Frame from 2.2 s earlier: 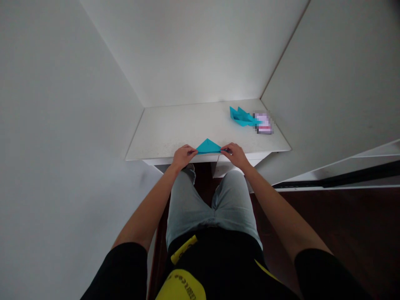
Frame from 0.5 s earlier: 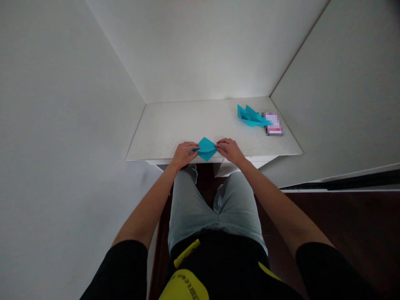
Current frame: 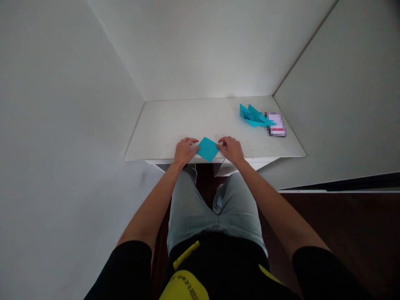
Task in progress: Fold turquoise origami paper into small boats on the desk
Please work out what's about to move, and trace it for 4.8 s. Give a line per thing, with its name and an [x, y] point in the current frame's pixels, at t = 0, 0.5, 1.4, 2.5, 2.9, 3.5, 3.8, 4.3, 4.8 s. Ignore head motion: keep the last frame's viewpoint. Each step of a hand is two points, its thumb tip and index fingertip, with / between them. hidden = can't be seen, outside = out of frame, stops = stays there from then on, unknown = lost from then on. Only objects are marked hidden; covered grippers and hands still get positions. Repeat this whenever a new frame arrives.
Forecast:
turquoise origami paper: [208, 149] [207, 147] [214, 144] [211, 153] [215, 152] [208, 141] stops
left hand: [198, 147]/[198, 142] [199, 147]/[200, 140] [205, 144]/[206, 143] [204, 159]/[207, 150] [212, 158]/[213, 152] [203, 134]/[203, 140] [205, 137]/[205, 140] stops
right hand: [217, 144]/[218, 142] [202, 157]/[200, 145] [222, 142]/[222, 142] [211, 162]/[210, 147] [223, 162]/[223, 146] [214, 142]/[212, 139] stops

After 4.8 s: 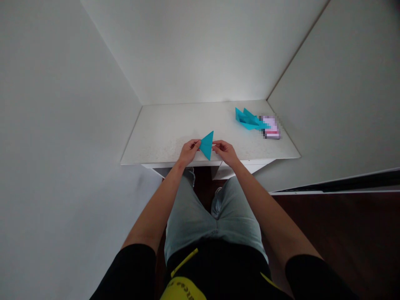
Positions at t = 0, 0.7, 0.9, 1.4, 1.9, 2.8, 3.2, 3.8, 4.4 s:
left hand: [202, 141]/[202, 142] [203, 143]/[204, 142] [204, 144]/[206, 143] [206, 148]/[206, 141] [206, 147]/[205, 145] [200, 138]/[200, 141] [191, 134]/[190, 138] [203, 143]/[201, 142] [189, 134]/[195, 138]
right hand: [211, 148]/[211, 145] [211, 150]/[211, 147] [210, 152]/[210, 150] [213, 147]/[209, 141] [212, 147]/[210, 146] [216, 140]/[216, 145] [221, 137]/[223, 140] [211, 146]/[214, 149] [222, 136]/[213, 143]

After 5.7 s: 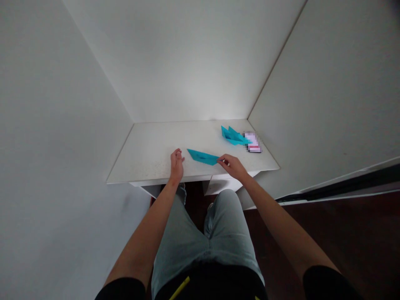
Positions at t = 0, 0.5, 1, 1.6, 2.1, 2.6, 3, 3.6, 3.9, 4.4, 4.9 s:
turquoise origami paper: [204, 157] [222, 141] [219, 144] [220, 146] [199, 142] [198, 144] [198, 145] [197, 146] [198, 143] [194, 133] [194, 131]
left hand: [176, 151]/[178, 149] [195, 160]/[191, 154] [199, 162]/[192, 153] [185, 155]/[181, 150] [191, 141]/[187, 135] [196, 133]/[197, 133] [195, 135]/[196, 133] [195, 137]/[196, 131] [195, 139]/[197, 132] [198, 137]/[194, 127] [191, 132]/[193, 124]
right hand: [218, 161]/[217, 162] [231, 146]/[232, 140] [232, 147]/[235, 145] [233, 149]/[233, 149] [205, 132]/[206, 133] [196, 131]/[198, 127] [195, 135]/[196, 134] [197, 136]/[199, 135] [197, 133]/[198, 133] [200, 127]/[201, 128] [200, 126]/[202, 129]

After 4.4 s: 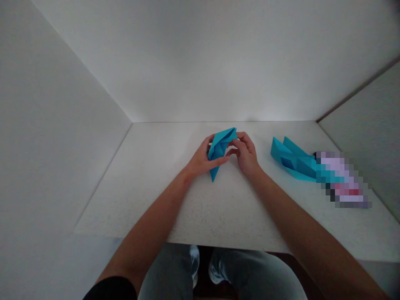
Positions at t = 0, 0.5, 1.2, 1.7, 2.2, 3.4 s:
turquoise origami paper: [219, 148] [220, 144] [220, 141] [224, 140] [225, 141] [221, 145]
left hand: [227, 158]/[219, 136] [214, 145]/[217, 131] [213, 148]/[212, 129] [217, 146]/[214, 127] [217, 148]/[216, 128] [207, 141]/[205, 131]
right hand: [232, 140]/[233, 140] [232, 139]/[234, 141] [222, 147]/[230, 143] [218, 146]/[222, 148] [223, 142]/[220, 145] [230, 137]/[227, 138]

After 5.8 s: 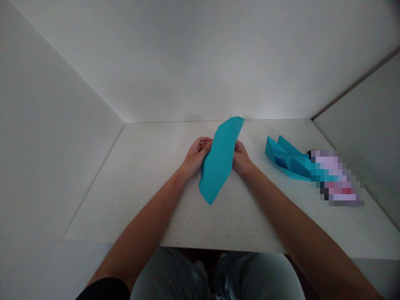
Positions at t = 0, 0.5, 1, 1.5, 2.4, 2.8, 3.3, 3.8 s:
turquoise origami paper: [219, 159] [208, 132] [209, 149] [205, 148] [213, 161] [215, 161] [210, 159] [211, 160]
left hand: [213, 141]/[211, 142] [168, 124]/[166, 126] [198, 145]/[194, 134] [207, 153]/[196, 138] [209, 164]/[205, 141] [214, 162]/[210, 142] [192, 149]/[182, 136] [195, 165]/[190, 148]
right hand: [220, 145]/[216, 140] [241, 128]/[236, 125] [231, 141]/[234, 133] [233, 140]/[241, 123] [214, 159]/[214, 145] [219, 152]/[225, 137] [219, 149]/[227, 134] [222, 147]/[226, 134]

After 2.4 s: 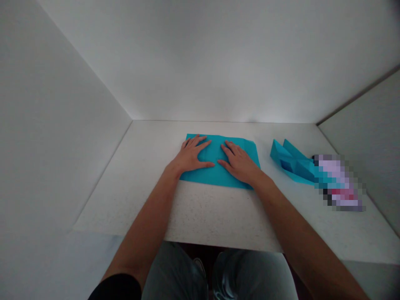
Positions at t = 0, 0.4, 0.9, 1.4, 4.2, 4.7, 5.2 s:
turquoise origami paper: [217, 161] [220, 161] [215, 160] [216, 161] [146, 177] stops
turquoise paper boat: [294, 167] [294, 167] [294, 167] [294, 167] [294, 167] [292, 164] [259, 162]
left hand: [213, 164]/[211, 141] [218, 162]/[215, 142] [198, 148]/[188, 135] [201, 164]/[196, 148] [158, 194]/[147, 181] [156, 194]/[144, 182] [156, 195]/[143, 182]
right hand: [219, 160]/[219, 145] [224, 152]/[230, 138] [224, 150]/[232, 136] [227, 148]/[231, 135] unknown

